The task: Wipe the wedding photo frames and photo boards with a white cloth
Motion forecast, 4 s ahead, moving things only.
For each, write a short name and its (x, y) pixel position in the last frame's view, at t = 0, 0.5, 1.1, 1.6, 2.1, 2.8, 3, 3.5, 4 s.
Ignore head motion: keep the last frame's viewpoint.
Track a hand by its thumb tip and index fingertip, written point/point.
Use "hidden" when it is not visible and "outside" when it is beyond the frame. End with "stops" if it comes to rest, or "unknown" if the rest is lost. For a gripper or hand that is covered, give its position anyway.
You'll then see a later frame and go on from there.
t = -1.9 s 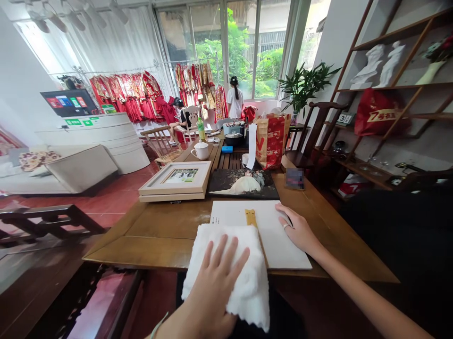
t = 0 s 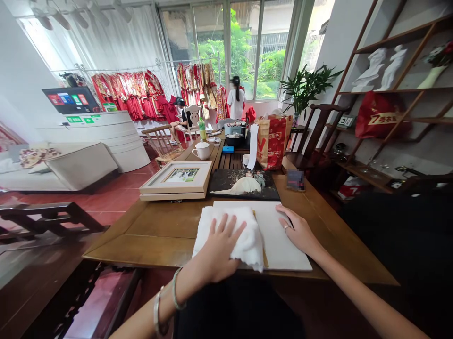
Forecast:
white cloth: (229, 237) (238, 238) (241, 215) (254, 254) (255, 222) (264, 215) (269, 236) (270, 241) (265, 239)
left hand: (230, 261)/(245, 224) (245, 267)/(252, 225) (253, 230)/(254, 205) (267, 292)/(273, 240) (275, 245)/(275, 217) (285, 232)/(280, 207) (292, 262)/(285, 225) (293, 270)/(284, 227) (284, 270)/(282, 229)
right hand: (281, 219)/(274, 209) (282, 218)/(275, 208) (282, 218)/(275, 208) (282, 218)/(275, 209) (284, 215)/(276, 208) (291, 215)/(287, 201) (290, 210)/(285, 202) (288, 211)/(280, 207) (286, 214)/(278, 206)

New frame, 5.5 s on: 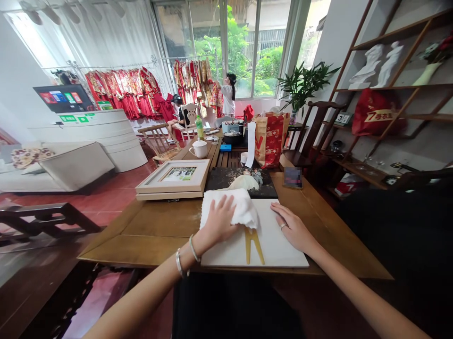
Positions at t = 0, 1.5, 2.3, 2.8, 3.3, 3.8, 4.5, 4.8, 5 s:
white cloth: (229, 209) (220, 244) (220, 240) (224, 207) (235, 251) (234, 207) (231, 210) (230, 219) (232, 248)
left hand: (235, 225)/(239, 207) (223, 268)/(235, 234) (224, 262)/(237, 234) (238, 214)/(240, 205) (245, 279)/(254, 239) (247, 215)/(245, 212) (245, 219)/(244, 216) (244, 230)/(245, 228) (241, 268)/(252, 243)

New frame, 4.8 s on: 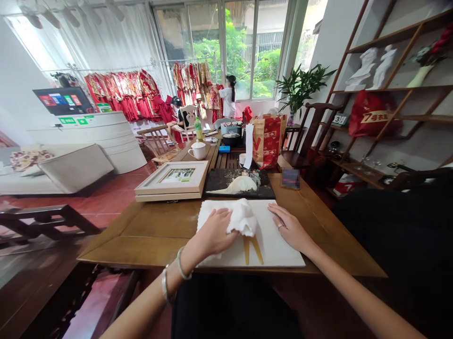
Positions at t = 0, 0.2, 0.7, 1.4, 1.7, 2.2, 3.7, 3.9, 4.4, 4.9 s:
white cloth: (226, 218) (227, 247) (239, 216) (248, 226) (247, 223) (246, 226) (264, 268) (252, 226) (236, 250) (232, 210)
left hand: (240, 229)/(240, 228) (235, 266)/(247, 242) (251, 232)/(258, 206) (272, 249)/(268, 221) (269, 244)/(269, 221) (272, 245)/(268, 220) (304, 310)/(288, 254) (281, 242)/(269, 219) (264, 281)/(259, 237) (249, 222)/(248, 205)

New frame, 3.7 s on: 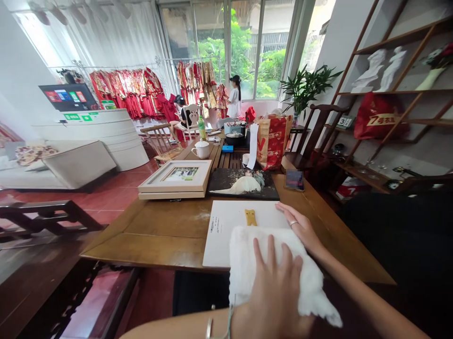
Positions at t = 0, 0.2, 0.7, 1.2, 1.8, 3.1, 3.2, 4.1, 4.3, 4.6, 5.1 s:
white cloth: (275, 271) (261, 227) (245, 252) (240, 210) (239, 249) (230, 220) (230, 243) (238, 254) (237, 252) (231, 210) (233, 245)
left hand: (319, 318)/(300, 257) (292, 245)/(279, 221) (275, 285)/(269, 239) (258, 223)/(256, 205) (261, 283)/(263, 239) (241, 243)/(246, 219) (240, 274)/(252, 233) (247, 294)/(258, 242) (251, 284)/(259, 238) (245, 222)/(245, 210) (246, 274)/(253, 246)
right hand: (284, 210)/(275, 204) (283, 214)/(275, 205) (280, 219)/(273, 209) (276, 220)/(270, 210) (277, 220)/(271, 210) (275, 221)/(271, 210) (276, 221)/(272, 212) (280, 219)/(271, 214) stops

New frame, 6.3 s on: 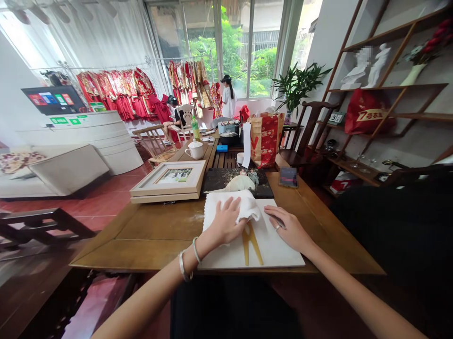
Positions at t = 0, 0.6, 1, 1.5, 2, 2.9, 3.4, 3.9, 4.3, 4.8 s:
white cloth: (230, 207) (249, 217) (254, 239) (248, 220) (251, 264) (231, 235) (303, 238) (340, 249) (332, 248) (326, 247)
white wedding photo board with gold stand: (250, 233) (254, 235) (252, 234) (250, 235) (248, 233) (246, 235) (246, 235) (245, 234) (238, 246) (226, 246)
left hand: (247, 217)/(247, 206) (271, 230)/(265, 216) (285, 267)/(278, 232) (274, 236)/(267, 214) (283, 306)/(280, 256) (222, 262)/(246, 227) (299, 277)/(317, 250) (251, 283)/(247, 234) (225, 283)/(235, 246) (203, 265)/(222, 244)
right hand: (271, 218)/(261, 212) (279, 221)/(264, 211) (277, 217)/(264, 210) (276, 215)/(264, 208) (275, 216)/(264, 212) (273, 216)/(266, 209) (318, 234)/(315, 225) (339, 221)/(336, 225) (335, 224)/(333, 223) (329, 219)/(326, 217)

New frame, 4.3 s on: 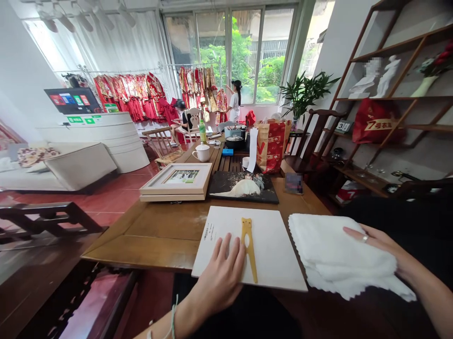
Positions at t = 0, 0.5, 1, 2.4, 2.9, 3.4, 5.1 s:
white cloth: (340, 252) (334, 251) (323, 250) stops
white wedding photo board with gold stand: (249, 245) (240, 242) (210, 195) hidden (317, 204) (318, 203) (308, 201)
dark wedding photo board: (243, 186) (243, 186) (243, 186) (245, 185) (245, 183) (244, 182) (227, 241)
left hand: (235, 279)/(245, 245) (216, 260)/(235, 241) (187, 228)/(187, 221) (231, 187)/(234, 190) unknown
right hand: (342, 230)/(340, 229) (336, 225)/(333, 223) (345, 198)/(339, 192) unknown

